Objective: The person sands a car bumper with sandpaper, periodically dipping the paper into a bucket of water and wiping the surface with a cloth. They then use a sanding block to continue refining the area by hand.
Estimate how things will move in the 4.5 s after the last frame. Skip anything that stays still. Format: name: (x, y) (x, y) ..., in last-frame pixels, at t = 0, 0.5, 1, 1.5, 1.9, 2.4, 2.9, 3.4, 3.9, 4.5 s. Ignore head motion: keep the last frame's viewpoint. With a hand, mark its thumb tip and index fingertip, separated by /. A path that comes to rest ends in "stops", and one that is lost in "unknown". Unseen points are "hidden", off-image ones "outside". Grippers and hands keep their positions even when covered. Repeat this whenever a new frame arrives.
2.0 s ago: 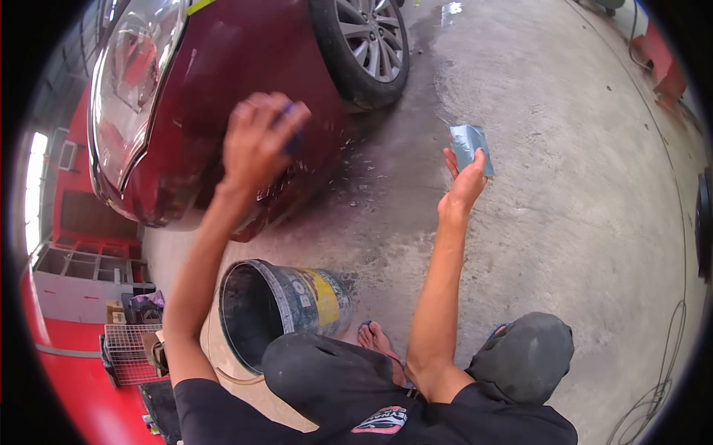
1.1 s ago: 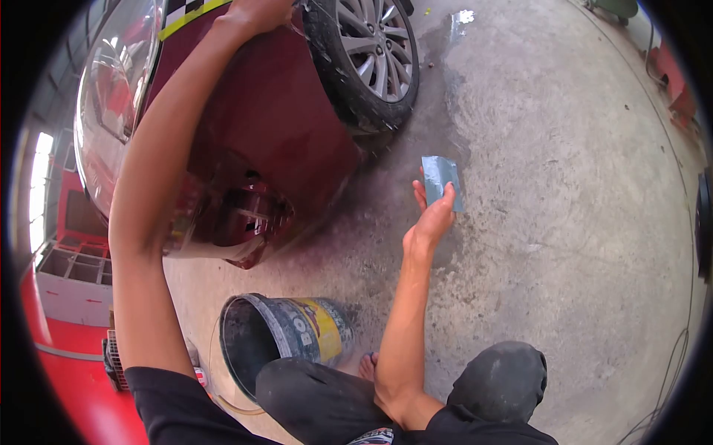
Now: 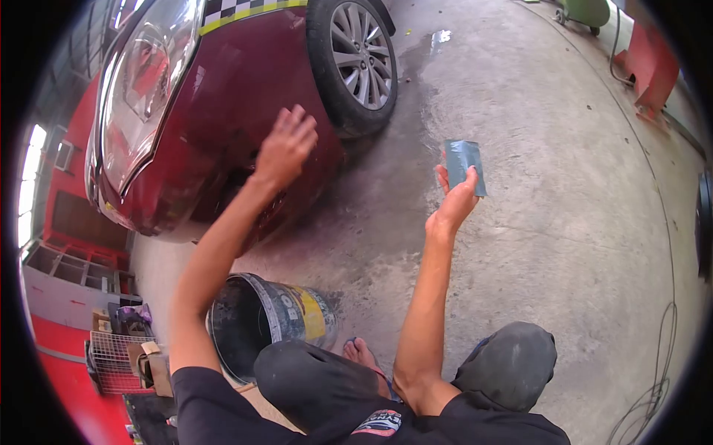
blue cloth: (306, 67) (284, 28) (285, 125) (294, 215) (264, 193) (225, 141) (163, 124) stops
folded gray sandpaper: (465, 166) (410, 166) (434, 152) (466, 157) (346, 173) (327, 171) (288, 96) (298, 63) (295, 75) (293, 74)
left hand: (299, 149)/(311, 134) (278, 34)/(289, 16) (312, 106)/(329, 91) (285, 224)/(305, 215) (285, 189)/(272, 187) (239, 127)/(234, 129) (166, 124)/(175, 109) stops
right hand: (472, 169)/(458, 155) (417, 167)/(407, 156) (444, 155)/(430, 140) (473, 162)/(458, 144) (349, 174)/(335, 171) (318, 173)/(316, 172) (283, 114)/(297, 78) (286, 87)/(304, 57) stops

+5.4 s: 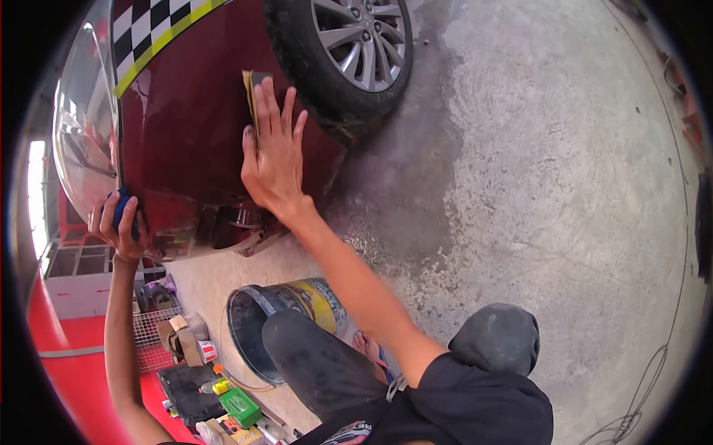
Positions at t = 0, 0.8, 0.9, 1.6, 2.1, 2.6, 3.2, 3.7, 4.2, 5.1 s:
blue cloth: (126, 211) (126, 212) (126, 212) (124, 212) (124, 211) (126, 212) (124, 210) (125, 211) (125, 211) (286, 82)
folded gray sandpaper: (254, 102) (261, 76) (259, 103) (254, 95) (259, 91) (255, 75) (252, 74) (250, 106) (260, 63) (332, 200)
right hand: (248, 127)/(263, 79) (251, 105)/(267, 58) (249, 119)/(266, 70) (248, 115)/(267, 67) (251, 113)/(271, 66) (250, 109)/(270, 61) (247, 108)/(267, 63) (245, 124)/(264, 78) (251, 93)/(272, 49) (329, 209)/(316, 195)

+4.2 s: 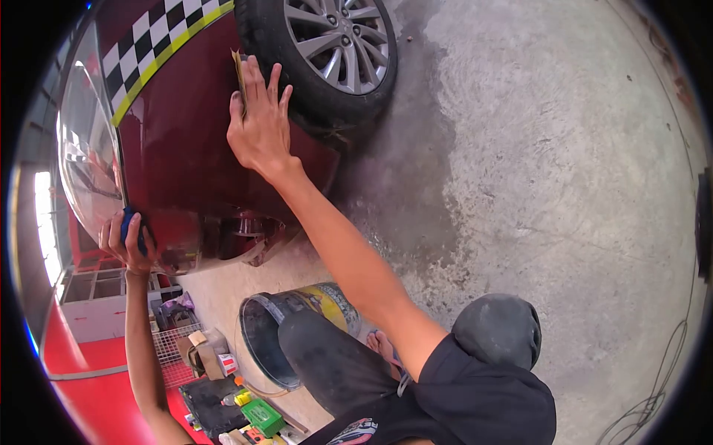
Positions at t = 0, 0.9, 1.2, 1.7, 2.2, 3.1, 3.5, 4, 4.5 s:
blue cloth: (133, 228) (265, 99) (292, 149) (224, 147) (267, 198) (318, 255) (265, 333) (304, 357) (304, 357)
folded gray sandpaper: (239, 81) (323, 202) (372, 212) (380, 212) (376, 207) (419, 196) (347, 221) (253, 309) (247, 333)
left hand: (140, 224)/(135, 215) (257, 96)/(262, 72) (322, 154)/(320, 139) (251, 150)/(252, 126) (237, 85)/(218, 54) (317, 260)/(327, 251) (266, 323)/(266, 325) (245, 327)/(251, 319) (231, 339)/(249, 322)
right hand: (235, 110)/(248, 67) (320, 211)/(309, 199) (364, 219)/(350, 211) (374, 218)/(356, 214) (370, 210)/(355, 207) (412, 202)/(409, 186) (342, 223)/(339, 214) (250, 310)/(253, 308) (251, 331)/(258, 328)

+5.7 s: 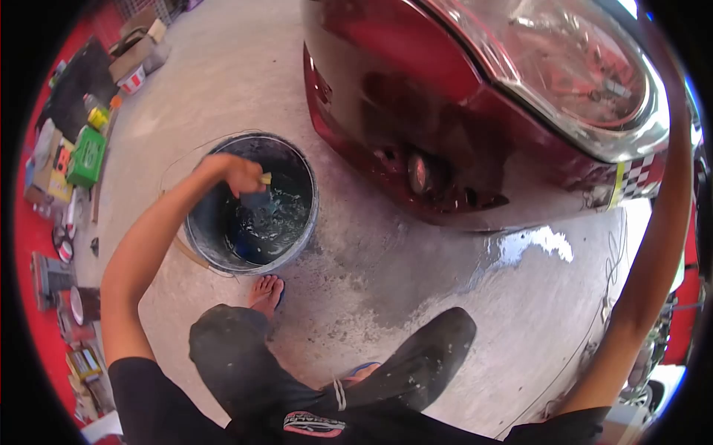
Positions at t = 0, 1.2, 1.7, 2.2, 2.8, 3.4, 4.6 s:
folded gray sandpaper: (257, 192) (336, 54) (378, 76) (350, 58) (378, 79) (329, 138) (421, 183)
teal sanding block: (262, 217) (262, 217) (262, 217) (262, 217) (262, 217) (262, 217) (388, 181)
left hand: (264, 191)/(254, 192) (359, 61)/(332, 41) (370, 81)/(351, 52) (364, 71)/(344, 48) (373, 86)/(357, 61) (292, 138)/(317, 143) (400, 206)/(393, 170)

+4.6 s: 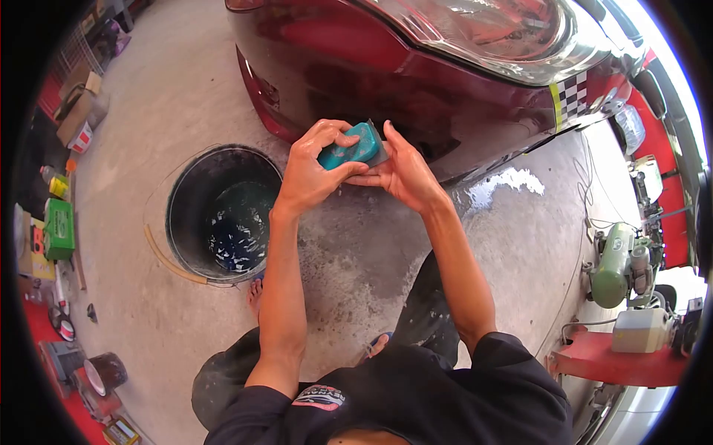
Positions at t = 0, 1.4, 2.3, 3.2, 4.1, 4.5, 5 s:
folded gray sandpaper: (378, 146) hidden (302, 60) hidden hidden hidden (316, 59)
teal sanding block: (350, 147) hidden (305, 80) (274, 81) (276, 76) (265, 67) (313, 82)
left hand: (364, 170)/(351, 141) (261, 224)/(249, 209) (308, 68)/(291, 65) (295, 80)/(280, 77) (293, 73)/(280, 71) (281, 61)/(268, 59) (323, 71)/(307, 66)
right hand: (385, 125)/(350, 139) outside outside outside outside outside outside

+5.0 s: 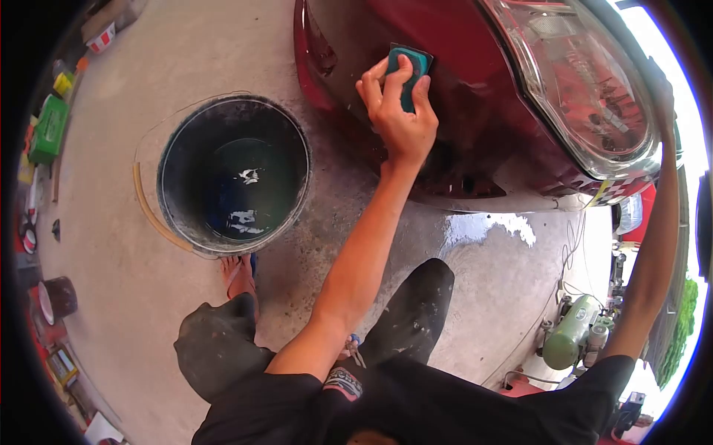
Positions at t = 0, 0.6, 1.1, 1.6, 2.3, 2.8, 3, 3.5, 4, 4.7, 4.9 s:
teal sanding block: (407, 76) (387, 46) (382, 35) (394, 52) (375, 51) (365, 71) (370, 80) (353, 67) (407, 93) (382, 53) (411, 71)
left hand: (416, 67)/(403, 53) (396, 41)/(380, 29) (401, 43)/(386, 31) (404, 48)/(388, 35) (390, 51)/(373, 42) (378, 68)/(364, 62) (376, 72)/(363, 67) (367, 66)/(355, 63) (408, 82)/(395, 71) (397, 57)/(381, 50) (430, 73)/(415, 61)

